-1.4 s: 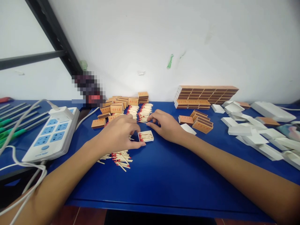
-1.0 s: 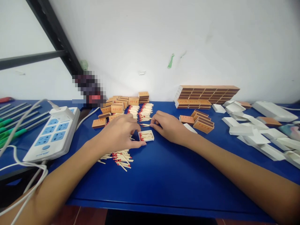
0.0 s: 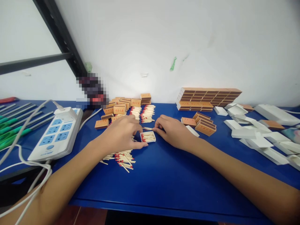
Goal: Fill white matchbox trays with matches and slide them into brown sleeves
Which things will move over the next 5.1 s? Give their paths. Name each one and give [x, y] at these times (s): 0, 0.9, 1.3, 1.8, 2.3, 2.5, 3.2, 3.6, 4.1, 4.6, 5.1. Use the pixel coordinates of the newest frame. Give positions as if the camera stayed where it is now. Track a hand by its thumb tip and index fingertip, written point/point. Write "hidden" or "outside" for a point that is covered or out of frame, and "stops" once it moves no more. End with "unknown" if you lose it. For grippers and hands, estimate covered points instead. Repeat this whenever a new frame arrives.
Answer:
right hand: [155, 128]/[157, 130] [154, 128]/[155, 131] [153, 124]/[153, 125] [152, 124]/[148, 123] [152, 124]/[148, 123] [152, 124]/[149, 123] [152, 125]/[153, 126] [152, 130]/[153, 133] [151, 125]/[149, 125] [156, 127]/[157, 131] [152, 125]/[151, 124]

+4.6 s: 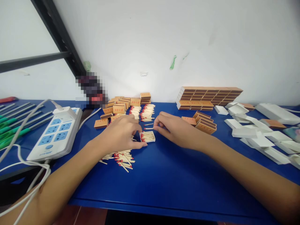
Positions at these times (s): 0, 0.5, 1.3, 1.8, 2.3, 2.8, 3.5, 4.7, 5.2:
red-tipped match: [149, 124] [149, 124] [147, 124] [153, 124] [148, 133] hidden hidden hidden hidden
left hand: [146, 144]/[140, 135] [146, 144]/[140, 136] [146, 144]/[140, 136] [146, 144]/[140, 136] [146, 144]/[140, 136] [149, 147]/[142, 137] [151, 147]/[144, 137] [151, 150]/[145, 139] [150, 150]/[145, 138]
right hand: [155, 127]/[157, 130] [152, 125]/[150, 124] [152, 125]/[151, 124] [157, 123]/[159, 126] [151, 133]/[154, 136] [154, 136]/[155, 136] [155, 138]/[155, 139] [152, 142]/[152, 144] [155, 142]/[152, 145]

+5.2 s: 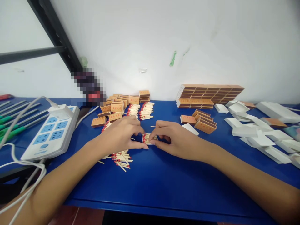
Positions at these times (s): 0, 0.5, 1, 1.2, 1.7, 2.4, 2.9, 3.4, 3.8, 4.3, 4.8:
white tray filled with matches: [150, 139] [150, 139] [150, 139] [150, 140] [150, 140] [150, 140] [150, 140] [150, 140] [150, 140] [150, 135] [148, 129]
brown matchbox sleeve: [188, 119] [188, 119] [188, 119] [188, 119] [188, 119] [188, 119] [188, 119] [188, 119] [188, 119] [189, 119] [164, 129]
left hand: [148, 148]/[144, 136] [149, 148]/[144, 137] [149, 148]/[144, 137] [149, 148]/[144, 137] [150, 149]/[143, 138] [149, 149]/[143, 138] [148, 148]/[143, 138] [149, 149]/[143, 138] [149, 147]/[145, 136] [147, 141]/[144, 134] [146, 135]/[143, 127]
right hand: [153, 140]/[150, 143] [155, 139]/[155, 140] [154, 139]/[155, 142] [154, 139]/[155, 141] [154, 139]/[157, 140] [156, 137]/[149, 138] [159, 141]/[147, 146] [161, 141]/[150, 147] [179, 118]/[179, 117] [186, 121]/[189, 121] [166, 135]/[162, 128]

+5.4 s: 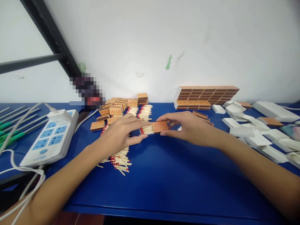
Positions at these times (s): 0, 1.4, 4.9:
left hand: [146, 136]/[151, 125] [149, 125]/[149, 121] [160, 135]/[154, 131]
right hand: [162, 134]/[156, 125] [155, 133]/[149, 119] unknown

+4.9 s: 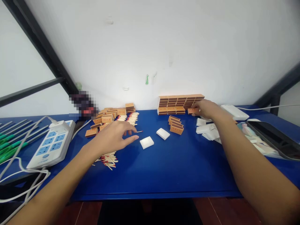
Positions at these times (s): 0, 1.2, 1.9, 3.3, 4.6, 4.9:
white matchbox tray: [147, 142] [147, 142] [147, 142] [139, 147] [138, 143] [136, 140]
left hand: [138, 137]/[136, 135] [162, 114]/[156, 115] [162, 114]/[158, 110] [137, 153]/[130, 148] [136, 148]/[128, 145] [134, 146]/[127, 142]

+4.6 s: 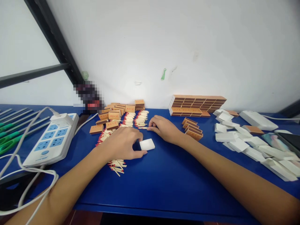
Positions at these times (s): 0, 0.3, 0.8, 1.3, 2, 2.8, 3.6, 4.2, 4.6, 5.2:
white matchbox tray: [147, 145] [145, 141] [146, 138] [147, 138] [148, 140] [149, 143] [149, 142] [147, 139] [149, 146] [152, 149]
red-tipped match: [144, 129] [150, 128] [156, 128] [153, 131] hidden hidden hidden hidden hidden hidden
red-tipped match: hidden hidden hidden [153, 128] [154, 129] [149, 125] [154, 127] [146, 140] hidden hidden
left hand: [146, 151]/[137, 146] [144, 148]/[136, 143] [144, 145]/[138, 140] [144, 144]/[140, 138] [144, 145]/[140, 140] [146, 149]/[141, 143] [146, 148]/[141, 142] [144, 144]/[140, 139] [145, 151]/[142, 144] [147, 155]/[143, 149]
right hand: [148, 127]/[151, 128] [153, 126]/[156, 127] [162, 125]/[166, 127] [157, 129]/[161, 131] [156, 128]/[159, 131] [148, 128]/[153, 129] [154, 127]/[159, 129] [150, 139]/[152, 141] [147, 128]/[148, 128] [149, 129]/[155, 133]

